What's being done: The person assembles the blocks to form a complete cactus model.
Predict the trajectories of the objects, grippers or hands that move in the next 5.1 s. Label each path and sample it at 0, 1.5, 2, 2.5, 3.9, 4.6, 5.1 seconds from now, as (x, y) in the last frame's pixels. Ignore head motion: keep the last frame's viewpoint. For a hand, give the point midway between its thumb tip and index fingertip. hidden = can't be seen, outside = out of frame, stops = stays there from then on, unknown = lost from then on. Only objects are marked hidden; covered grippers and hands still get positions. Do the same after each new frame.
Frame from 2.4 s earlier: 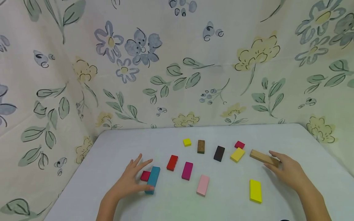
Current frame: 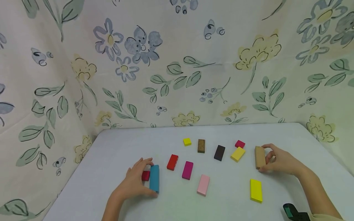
long blue block: (154, 179) (185, 185) (202, 197) (220, 203) (208, 198) (208, 199) (209, 202)
long light wooden block: (260, 158) (241, 159) (233, 161) (230, 162) (211, 167) (211, 168) (208, 170)
light pink block: (203, 185) (203, 185) (203, 185) (203, 185) (191, 172) stops
left hand: (155, 180) (187, 184) (205, 196) (223, 202) (209, 199) stops
right hand: (262, 158) (243, 161) (235, 163) (231, 165) (212, 168) (211, 167) (208, 169)

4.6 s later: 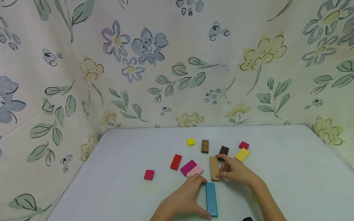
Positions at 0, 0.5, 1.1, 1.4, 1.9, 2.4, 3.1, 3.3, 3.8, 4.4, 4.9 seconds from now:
long blue block: (211, 200) (212, 202) (212, 203) (212, 203) (212, 205) (213, 209) stops
long light wooden block: (215, 169) (212, 171) (209, 172) (209, 172) (210, 174) (211, 178) stops
left hand: (211, 201) (210, 200) (209, 200) (209, 200) (209, 201) (209, 201) (214, 194) (217, 197) (219, 204) (218, 203) (218, 198)
right hand: (215, 168) (212, 169) (210, 172) (209, 172) (210, 173) (211, 175) (222, 170) (233, 169) (250, 174) (261, 185) (262, 188)

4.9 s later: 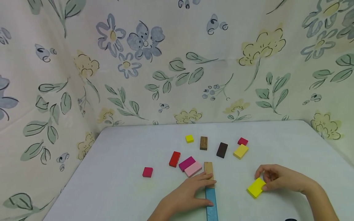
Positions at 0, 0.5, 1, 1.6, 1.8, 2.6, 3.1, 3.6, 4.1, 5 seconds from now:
bright yellow rectangular block: (257, 187) (245, 181) (237, 176) (228, 171) (227, 169) (221, 167) stops
right hand: (261, 184) (254, 181) (244, 177) (236, 173) (234, 172) (228, 168) (227, 169) (236, 160) (245, 153) (238, 153)

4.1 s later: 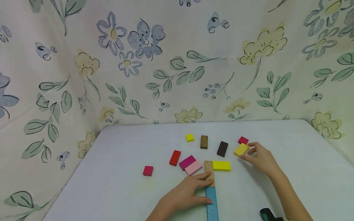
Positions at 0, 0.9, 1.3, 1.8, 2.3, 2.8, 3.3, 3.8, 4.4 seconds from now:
pale yellow block: (241, 150) (235, 151) (230, 151) (226, 151) (227, 152) stops
right hand: (245, 152) (238, 152) (233, 153) (229, 153) (229, 155) (229, 156) (229, 156) (230, 156) (228, 150)

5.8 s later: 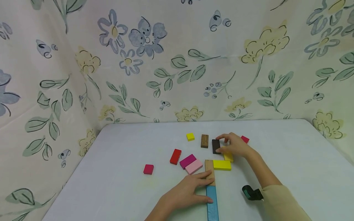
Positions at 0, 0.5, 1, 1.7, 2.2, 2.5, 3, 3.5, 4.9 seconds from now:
dark brown block: (216, 146) (214, 143) (217, 140) (221, 139) (224, 139) stops
right hand: (217, 147) (215, 143) (217, 139) (221, 138) (224, 139) (225, 139) (224, 140) (224, 140) (242, 133)

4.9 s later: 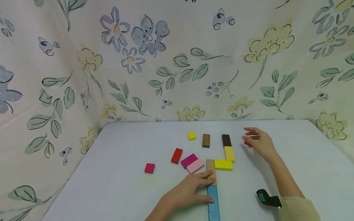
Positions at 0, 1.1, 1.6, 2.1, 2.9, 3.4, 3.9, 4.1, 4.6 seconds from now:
small crimson square block: (248, 142) (248, 142) (245, 143) (246, 143) (236, 138) (226, 142) (214, 147) (212, 149) (210, 152)
right hand: (244, 134) (251, 141) (249, 144) (249, 144) (239, 140) (228, 143) (216, 149) (214, 151) (212, 153)

